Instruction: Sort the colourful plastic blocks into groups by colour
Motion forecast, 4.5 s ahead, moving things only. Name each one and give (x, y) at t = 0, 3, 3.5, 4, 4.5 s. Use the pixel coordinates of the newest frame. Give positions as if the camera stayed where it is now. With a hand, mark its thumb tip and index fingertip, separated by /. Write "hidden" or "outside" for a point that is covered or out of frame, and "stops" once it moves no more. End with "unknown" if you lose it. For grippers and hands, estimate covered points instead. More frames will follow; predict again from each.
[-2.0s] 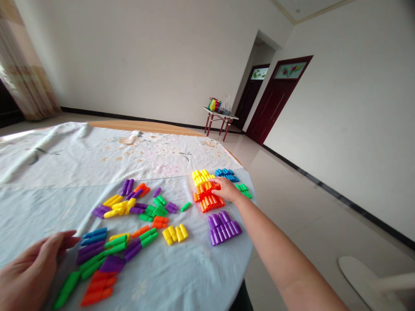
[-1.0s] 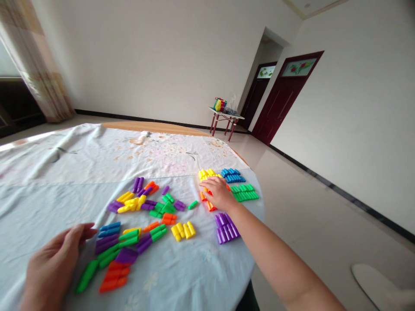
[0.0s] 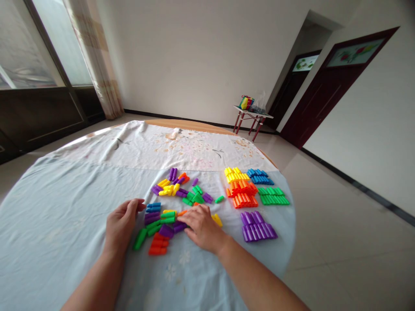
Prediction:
orange plastic block: (182, 213) (249, 183) (248, 184) (244, 182) hidden
right hand: (184, 232)/(176, 221) (256, 182)/(252, 184) (253, 187)/(251, 185) (249, 186)/(246, 184) (204, 214)/(200, 208)

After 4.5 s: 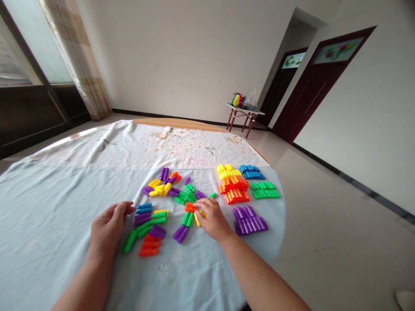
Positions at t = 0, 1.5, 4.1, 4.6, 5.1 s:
right hand: (196, 212)/(192, 206) (199, 213)/(194, 210) (239, 183)/(234, 177) (205, 228)/(202, 210) (194, 225)/(204, 210)

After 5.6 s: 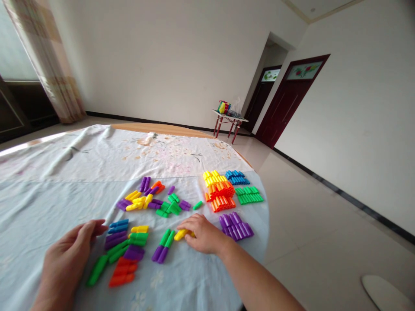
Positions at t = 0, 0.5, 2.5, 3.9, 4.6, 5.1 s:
yellow double-tube block: (181, 234) (183, 221) (186, 184) (213, 172) stops
right hand: (185, 238)/(175, 231) (180, 232)/(186, 220) (186, 187)/(187, 188) (217, 176)/(210, 168) (215, 174)/(209, 172) (193, 184)/(188, 182)

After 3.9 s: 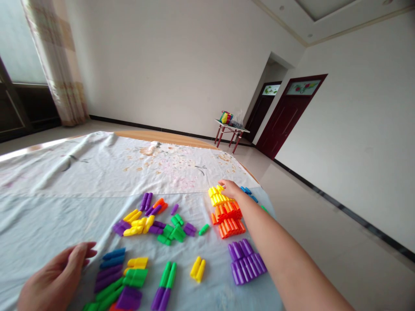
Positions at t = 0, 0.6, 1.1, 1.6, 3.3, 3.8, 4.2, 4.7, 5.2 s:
yellow double-tube block: (198, 269) (198, 269) (198, 269) (199, 263) (233, 186) (230, 192) (230, 195) hidden hidden
right hand: (224, 193)/(217, 184) (222, 191)/(216, 188) (203, 206)/(197, 202) (191, 272)/(191, 250) (233, 192)/(229, 181) (235, 199)/(228, 190) (235, 188)/(226, 184) (176, 256)/(168, 251) (152, 278)/(144, 269)

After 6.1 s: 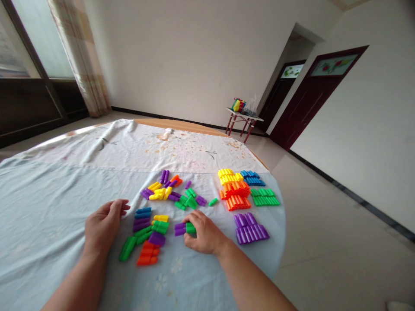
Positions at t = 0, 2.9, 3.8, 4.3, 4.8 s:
green double-tube block: (191, 227) (254, 189) hidden hidden hidden
right hand: (186, 237)/(180, 224) (253, 191)/(253, 187) (247, 177)/(243, 176) (189, 207)/(189, 195) (201, 211)/(188, 201)

